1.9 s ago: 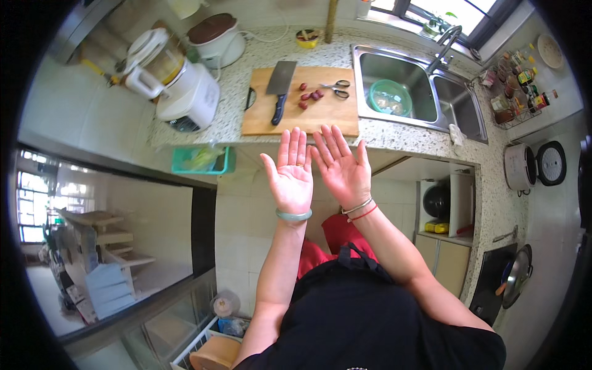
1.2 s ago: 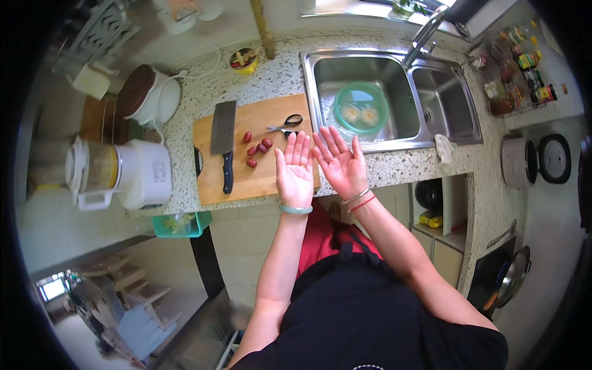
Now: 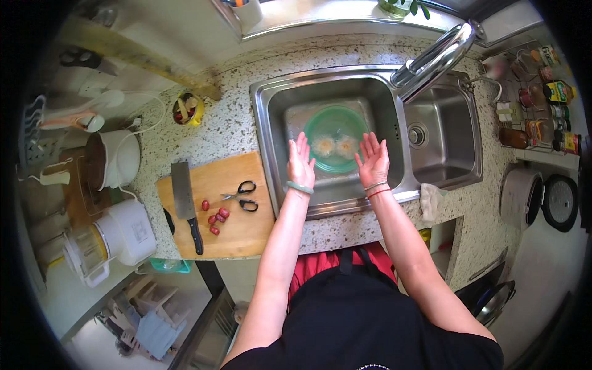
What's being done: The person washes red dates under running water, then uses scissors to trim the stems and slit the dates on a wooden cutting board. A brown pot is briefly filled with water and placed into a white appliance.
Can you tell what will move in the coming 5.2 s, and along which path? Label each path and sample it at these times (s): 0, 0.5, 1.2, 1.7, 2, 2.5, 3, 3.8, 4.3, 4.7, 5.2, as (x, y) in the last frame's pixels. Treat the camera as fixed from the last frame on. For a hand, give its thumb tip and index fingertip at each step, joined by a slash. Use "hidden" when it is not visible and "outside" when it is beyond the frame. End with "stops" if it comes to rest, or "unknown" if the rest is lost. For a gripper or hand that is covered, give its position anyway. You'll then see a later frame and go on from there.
green plastic bowl with white fungus: (336, 139) (338, 142) (343, 139) (303, 128) (269, 129) (249, 133) (236, 142) (220, 146) stops
black-handled scissors: (240, 196) (240, 196) (240, 196) (240, 196) (240, 196) (240, 196) (240, 196) (240, 196) (247, 214) (248, 213) (185, 217)
wooden cutting board: (217, 207) (217, 207) (217, 207) (217, 207) (217, 207) (222, 211) (226, 221) stops
left hand: (289, 140)/(302, 132) (298, 134)/(303, 136) (298, 130)/(306, 133) (237, 129)/(254, 122) (215, 136)/(220, 129) (237, 163)/(233, 159) (240, 178)/(220, 167) (213, 211)/(212, 206) (241, 229)/(224, 216) (236, 227)/(220, 215) (181, 213)/(174, 208)
right hand: (385, 139)/(370, 132) (365, 145)/(365, 141) (373, 149)/(372, 141) (352, 140)/(349, 124) (318, 136)/(316, 120) (298, 135)/(297, 119) (281, 144)/(283, 129) (263, 148)/(275, 146) (258, 219)/(255, 207) (258, 218)/(260, 209) (184, 213)/(189, 205)

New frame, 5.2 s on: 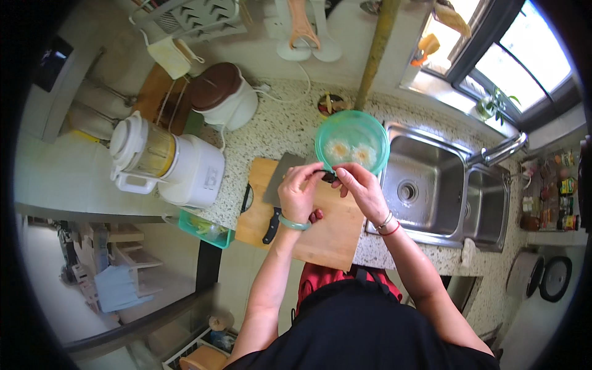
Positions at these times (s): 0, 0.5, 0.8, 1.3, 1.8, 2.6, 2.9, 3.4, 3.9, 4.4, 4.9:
black-handled scissors: (327, 177) (287, 81) (289, 91) (336, 202) (340, 204) (337, 203) (319, 203) stops
round brown pot lid: (214, 85) (214, 85) (214, 85) (214, 85) (214, 85) (214, 85) (214, 85) (214, 85) (211, 86) (203, 85) (254, 117)
left hand: (319, 174)/(319, 164) (262, 66)/(265, 66) (271, 75)/(270, 75) (334, 191)/(332, 189) (327, 197)/(327, 194) (295, 195)/(297, 190) (247, 151)/(248, 144) (201, 104)/(194, 104) (206, 108)/(197, 106) (200, 108)/(192, 107) (220, 147)/(216, 137)
right hand: (340, 171)/(335, 170) (317, 88)/(315, 81) (322, 97)/(318, 94) (346, 206)/(345, 206) (350, 209)/(354, 207) (345, 199)/(347, 199) (288, 145)/(285, 149) (242, 74)/(251, 70) (212, 84)/(219, 79) (210, 77)/(217, 73) (266, 112)/(275, 112)

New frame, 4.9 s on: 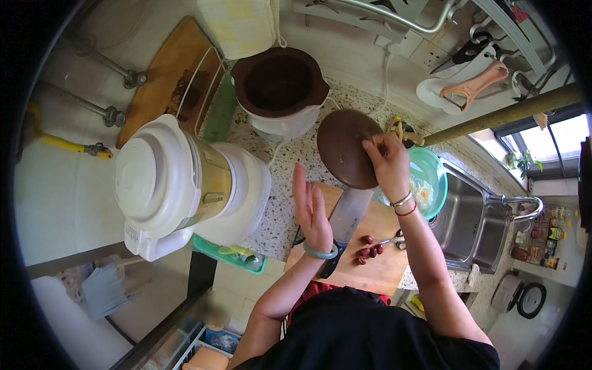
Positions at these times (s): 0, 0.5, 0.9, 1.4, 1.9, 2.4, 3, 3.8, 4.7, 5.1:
round brown pot lid: (352, 149) (337, 152) (337, 144) (341, 147) stops
brown ceramic inner pot: (279, 83) (279, 83) (279, 83) (279, 83) (279, 83) (278, 82) (279, 82) (280, 77) (366, 144) (451, 227)
left hand: (315, 189)/(297, 166) (320, 174)/(306, 163) (311, 155)/(303, 150) (317, 153)/(310, 147) (312, 145)/(304, 133) (266, 104)/(242, 96) (267, 104)/(241, 95) (265, 103)/(231, 89) (344, 184)/(276, 154) (440, 256)/(435, 227)
right hand: (367, 145)/(375, 146) (344, 149)/(349, 148) (342, 144)/(347, 143) (346, 148)/(351, 146) (347, 150)/(351, 146) (330, 89)/(332, 98) (319, 91)/(328, 91) (319, 83)/(327, 83) (413, 174)/(412, 165) (447, 251)/(439, 243)

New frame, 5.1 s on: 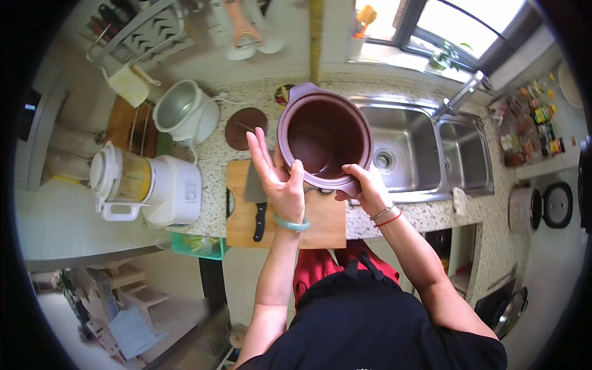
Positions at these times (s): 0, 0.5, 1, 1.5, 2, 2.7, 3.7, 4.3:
brown ceramic inner pot: (325, 138) (397, 158) (406, 150) (416, 142) (420, 145) (425, 151) (416, 154) (404, 155)
left hand: (299, 164)/(249, 133) (382, 172)/(379, 155) (399, 167)/(396, 158) (419, 157)/(409, 141) (421, 156)/(411, 143) (422, 160)/(418, 152) (411, 170)/(405, 160) (409, 141)/(396, 131)
right hand: (347, 166)/(342, 165) (419, 183)/(415, 179) (458, 138)/(446, 144) (453, 104)/(454, 107) (457, 106)/(451, 112) (463, 108)/(463, 109) (443, 156)/(446, 143) (427, 162)/(419, 172)

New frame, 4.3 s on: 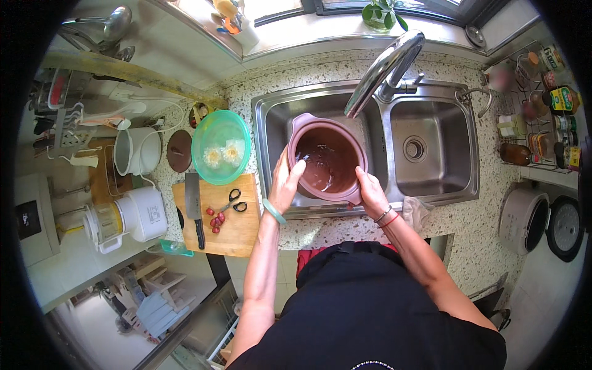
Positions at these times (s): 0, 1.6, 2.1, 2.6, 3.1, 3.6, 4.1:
brown ceramic inner pot: (327, 160) (318, 196) (287, 209) (202, 236) (131, 218) (108, 187) (106, 167)
left hand: (301, 161)/(296, 142) (328, 170)/(308, 161) (269, 212)/(255, 189) (181, 236)/(179, 218) (133, 223)/(131, 212) (110, 199)/(110, 188) (105, 178)/(108, 171)
right hand: (358, 168)/(348, 179) (342, 205)/(345, 216) (334, 199)/(332, 199) (244, 216)/(245, 203) (159, 199)/(162, 193) (114, 158)/(122, 160) (108, 140)/(114, 142)

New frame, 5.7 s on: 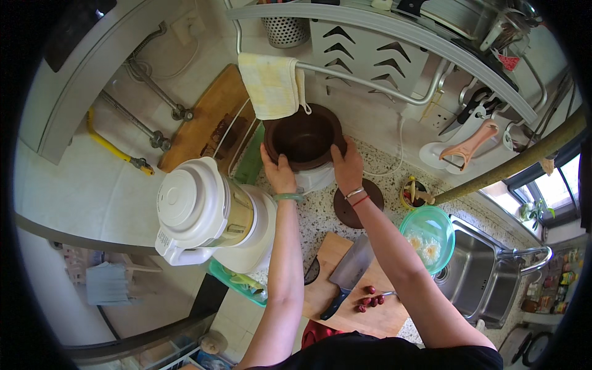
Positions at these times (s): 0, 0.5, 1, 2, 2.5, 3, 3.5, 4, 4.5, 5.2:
bunch of red dates: (371, 300) (371, 300) (371, 300) (371, 300) (368, 293) (358, 291) (361, 290) (441, 297) (487, 287) (492, 279)
left hand: (282, 154)/(263, 142) (283, 155)/(264, 142) (284, 158)/(264, 145) (363, 273)/(364, 266) (375, 299)/(376, 286) (365, 296)/(365, 286) (366, 292)/(364, 285) (442, 287)/(449, 286) (490, 278)/(492, 275) (496, 263)/(497, 263)
right hand: (333, 146)/(345, 136) (332, 151)/(346, 140) (333, 151)/(345, 140) (393, 249)/(388, 251) (395, 298)/(397, 288) (393, 303)/(392, 298) (386, 295)/(387, 289) (453, 290)/(447, 286) (501, 280)/(494, 279) (519, 250)/(509, 255)

